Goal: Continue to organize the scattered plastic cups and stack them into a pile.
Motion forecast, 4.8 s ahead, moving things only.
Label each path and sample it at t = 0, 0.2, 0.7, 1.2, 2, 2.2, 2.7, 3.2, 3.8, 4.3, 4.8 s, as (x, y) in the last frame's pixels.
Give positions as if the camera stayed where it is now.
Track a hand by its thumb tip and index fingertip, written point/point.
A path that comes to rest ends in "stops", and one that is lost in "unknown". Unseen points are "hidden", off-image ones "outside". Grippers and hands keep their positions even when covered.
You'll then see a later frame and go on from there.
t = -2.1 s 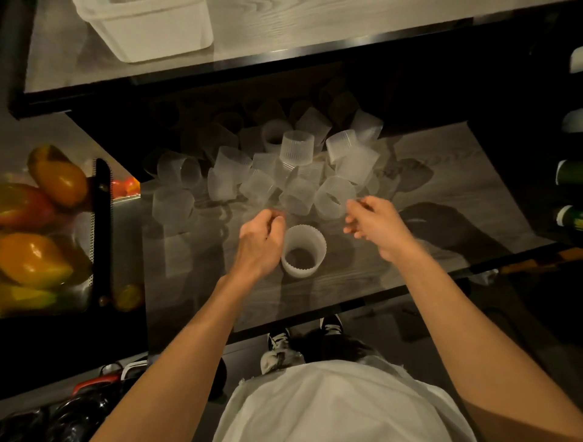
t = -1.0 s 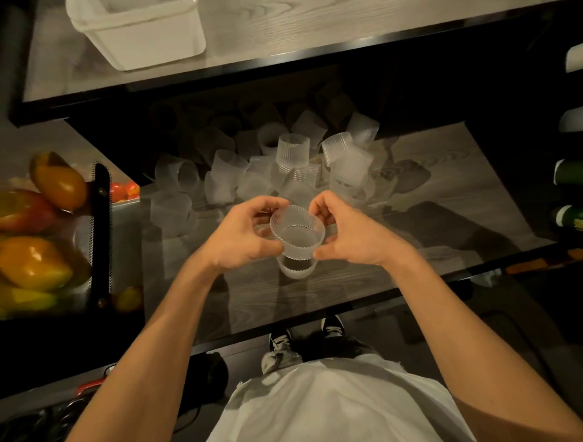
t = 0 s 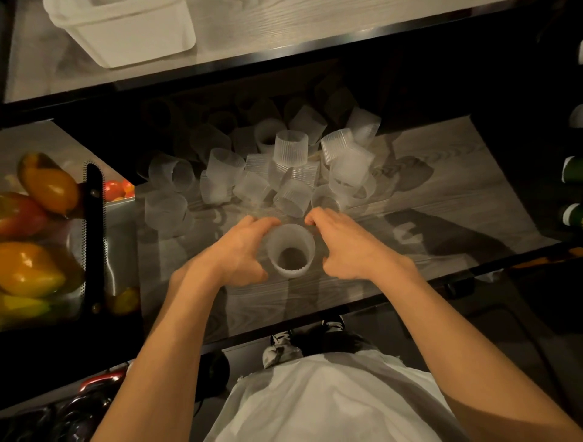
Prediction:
translucent ribbed plastic cup: (353, 165) (353, 165) (363, 143) (353, 164) (331, 195) (329, 203) (339, 196) (334, 208) hidden hidden hidden
translucent ribbed plastic cup: (326, 200) (326, 200) (326, 200) (326, 200) hidden hidden hidden (334, 213) (342, 206) (347, 200) (347, 200)
left hand: (269, 273)/(280, 217) (278, 228)/(285, 188) (342, 156)/(334, 157) (343, 179)/(336, 158) (325, 207)/(317, 187) (322, 212)/(314, 194) (336, 199)/(318, 189) (328, 208)/(320, 199) (356, 185)/(354, 161) (329, 162)/(316, 150) (332, 153)/(324, 137)
right hand: (329, 261)/(308, 227) (339, 212)/(333, 186) (356, 148)/(373, 119) (360, 184)/(364, 149) (335, 214)/(341, 183) (338, 222)/(341, 191) (339, 217)/(348, 183) (340, 229)/(342, 195) (369, 201)/(378, 164) (365, 166)/(366, 136) (361, 152)/(352, 140)

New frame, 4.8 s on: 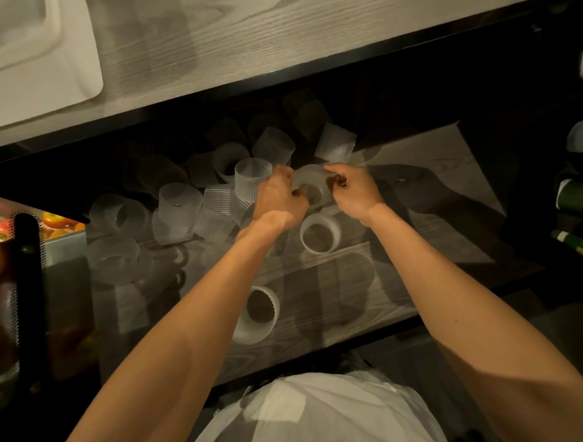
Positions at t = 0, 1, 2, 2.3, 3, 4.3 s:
stack of ribbed plastic cups: (257, 314) (257, 314) (257, 314) (257, 314) (253, 312) (241, 334)
translucent ribbed plastic cup: (320, 233) (320, 233) (267, 262) (243, 302) hidden hidden
translucent ribbed plastic cup: (312, 185) (326, 230) hidden hidden hidden hidden
translucent ribbed plastic cup: hidden hidden hidden hidden (249, 249) (217, 237)
left hand: (297, 188)/(289, 168) (300, 228)/(305, 218) (246, 283)/(240, 226) (224, 342)/(217, 280) (251, 356)/(244, 299) (187, 239)/(185, 214)
right hand: (333, 182)/(323, 167) (342, 220)/(332, 210) (273, 290)/(285, 240) (254, 345)/(262, 287) (280, 334)/(257, 288) (245, 232)/(242, 219)

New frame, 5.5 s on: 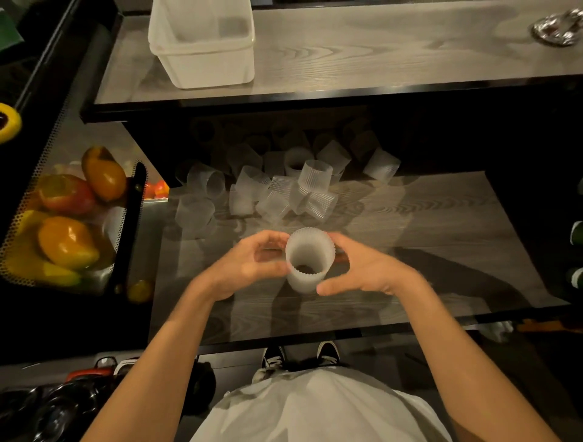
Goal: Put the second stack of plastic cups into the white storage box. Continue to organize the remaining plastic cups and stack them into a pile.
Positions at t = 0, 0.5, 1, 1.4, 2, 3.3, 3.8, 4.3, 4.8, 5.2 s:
stack of ribbed plastic cups: (309, 261) (300, 200) outside outside outside (226, 21) stops
translucent ribbed plastic cup: (195, 215) (195, 215) hidden hidden hidden (201, 218) (226, 229) (231, 245) stops
translucent ribbed plastic cup: (252, 182) (252, 182) (252, 182) (252, 182) (252, 182) (252, 182) (252, 182) (250, 187) (243, 189) (228, 233)
left hand: (294, 270)/(294, 241) (292, 216)/(292, 182) outside outside outside (195, 233)/(185, 214) (225, 243)/(213, 219) (225, 200)/(228, 175) (235, 200)/(220, 169) (227, 247)/(211, 217)
right hand: (319, 289)/(312, 245) (310, 223)/(306, 181) outside outside outside (207, 237)/(213, 217) (223, 242)/(236, 224) (258, 201)/(259, 192) (242, 205)/(247, 185) (242, 247)/(240, 229)

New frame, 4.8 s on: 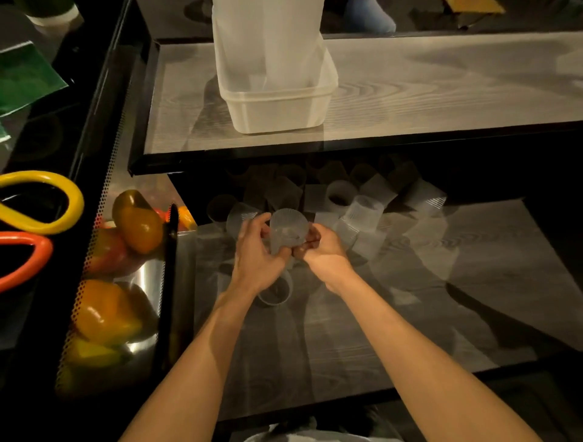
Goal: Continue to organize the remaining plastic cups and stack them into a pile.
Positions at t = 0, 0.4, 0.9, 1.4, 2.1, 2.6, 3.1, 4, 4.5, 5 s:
translucent ribbed plastic cup: (275, 288) (275, 288) (275, 288) (275, 288) (275, 288) (275, 288) (275, 288) (275, 288) (272, 292) (277, 300)
translucent ribbed plastic cup: (289, 231) (274, 280) hidden hidden hidden hidden hidden hidden hidden hidden
translucent ribbed plastic cup: (284, 242) (284, 242) (284, 242) (278, 248) (276, 256) (275, 295) hidden hidden hidden hidden
translucent ribbed plastic cup: (318, 247) (318, 247) (318, 247) (318, 247) (318, 247) (318, 247) (320, 247) (283, 293) (272, 295) hidden
left hand: (288, 248)/(269, 213) (282, 303)/(261, 267) (266, 274)/(252, 252) (274, 261)/(266, 246) (262, 258)/(249, 240) (269, 305)/(262, 282) (300, 262)/(300, 237) (282, 307)/(264, 278) (275, 317)/(254, 286) (234, 245)/(234, 242)
right hand: (294, 251)/(298, 229) (294, 297)/(291, 278) (295, 263)/(291, 225) (282, 259)/(286, 241) (282, 276)/(287, 238) (307, 303)/(297, 268) (323, 254)/(330, 257) (284, 307)/(289, 274) (288, 307)/(282, 276) (250, 223)/(254, 212)

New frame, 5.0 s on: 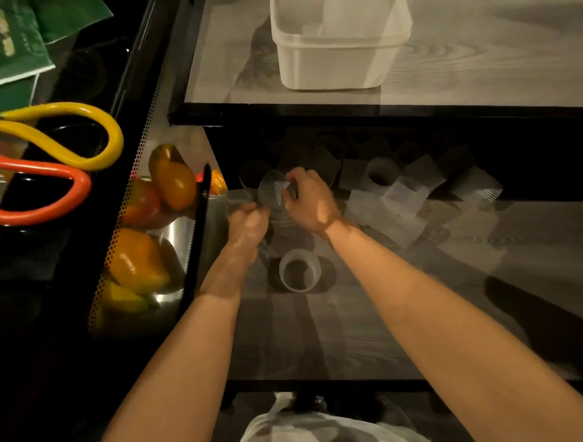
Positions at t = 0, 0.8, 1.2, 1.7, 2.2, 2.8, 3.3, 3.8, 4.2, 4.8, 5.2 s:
translucent ribbed plastic cup: (300, 271) (300, 271) (300, 271) (300, 271) (300, 271) (300, 271) (300, 271) (308, 267) (371, 271) (379, 275) (379, 275)
translucent ribbed plastic cup: (275, 190) (277, 202) (276, 201) (265, 176) (259, 177) (285, 205) (306, 255) (310, 266) hidden hidden hidden
translucent ribbed plastic cup: (253, 176) (253, 176) (253, 176) (256, 180) (259, 184) (285, 214) (305, 263) hidden hidden hidden hidden
translucent ribbed plastic cup: (405, 197) (405, 197) (405, 197) (405, 197) (405, 197) (405, 197) (405, 197) (405, 197) (405, 197) (406, 196) (446, 196)
left hand: (264, 212)/(263, 210) (281, 221)/(264, 202) (277, 219)/(261, 196) (274, 197)/(247, 174) (261, 195)/(250, 182) (271, 203)/(273, 187) (288, 251)/(296, 235) (298, 265)/(303, 252) (366, 271)/(366, 254) (406, 208)/(397, 188) (437, 202)/(431, 191)
right hand: (283, 191)/(288, 180) (293, 224)/(287, 199) (287, 213)/(288, 196) (277, 194)/(279, 191) (280, 201)/(279, 200) (285, 227)/(290, 187) (306, 282)/(316, 235) (305, 298)/(314, 247) (371, 298)/(385, 253) (425, 219)/(430, 201) (445, 209)/(466, 185)

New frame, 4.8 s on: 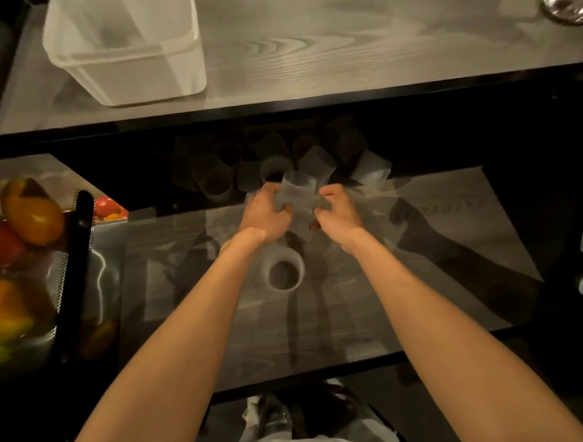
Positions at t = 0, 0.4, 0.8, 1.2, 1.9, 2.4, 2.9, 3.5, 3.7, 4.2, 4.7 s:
translucent ribbed plastic cup: (298, 190) (328, 184) (348, 219) (325, 213) (307, 220) (300, 204) (292, 250) (279, 261) (281, 258) hidden hidden
translucent ribbed plastic cup: (256, 207) (256, 207) (276, 207) (279, 207) (284, 219) (278, 211) hidden hidden hidden hidden hidden
translucent ribbed plastic cup: (307, 219) (307, 219) (307, 219) (305, 210) (296, 219) (291, 207) hidden hidden hidden hidden hidden
left hand: (288, 203)/(281, 184) (312, 193)/(307, 183) (271, 220)/(256, 185) (271, 227)/(267, 187) (274, 233)/(278, 201) (294, 227)/(283, 195) (280, 278)/(275, 239) (278, 292)/(271, 251) (281, 288)/(273, 248) (268, 287)/(277, 240) (346, 196)/(349, 192)
right hand: (314, 210)/(317, 192) (320, 199)/(336, 172) (337, 225)/(357, 203) (317, 219)/(333, 195) (294, 228)/(307, 199) (291, 221)/(307, 177) (286, 274)/(284, 227) (274, 290)/(272, 232) (277, 287)/(276, 228) (306, 295)/(291, 227) (360, 215)/(366, 187)

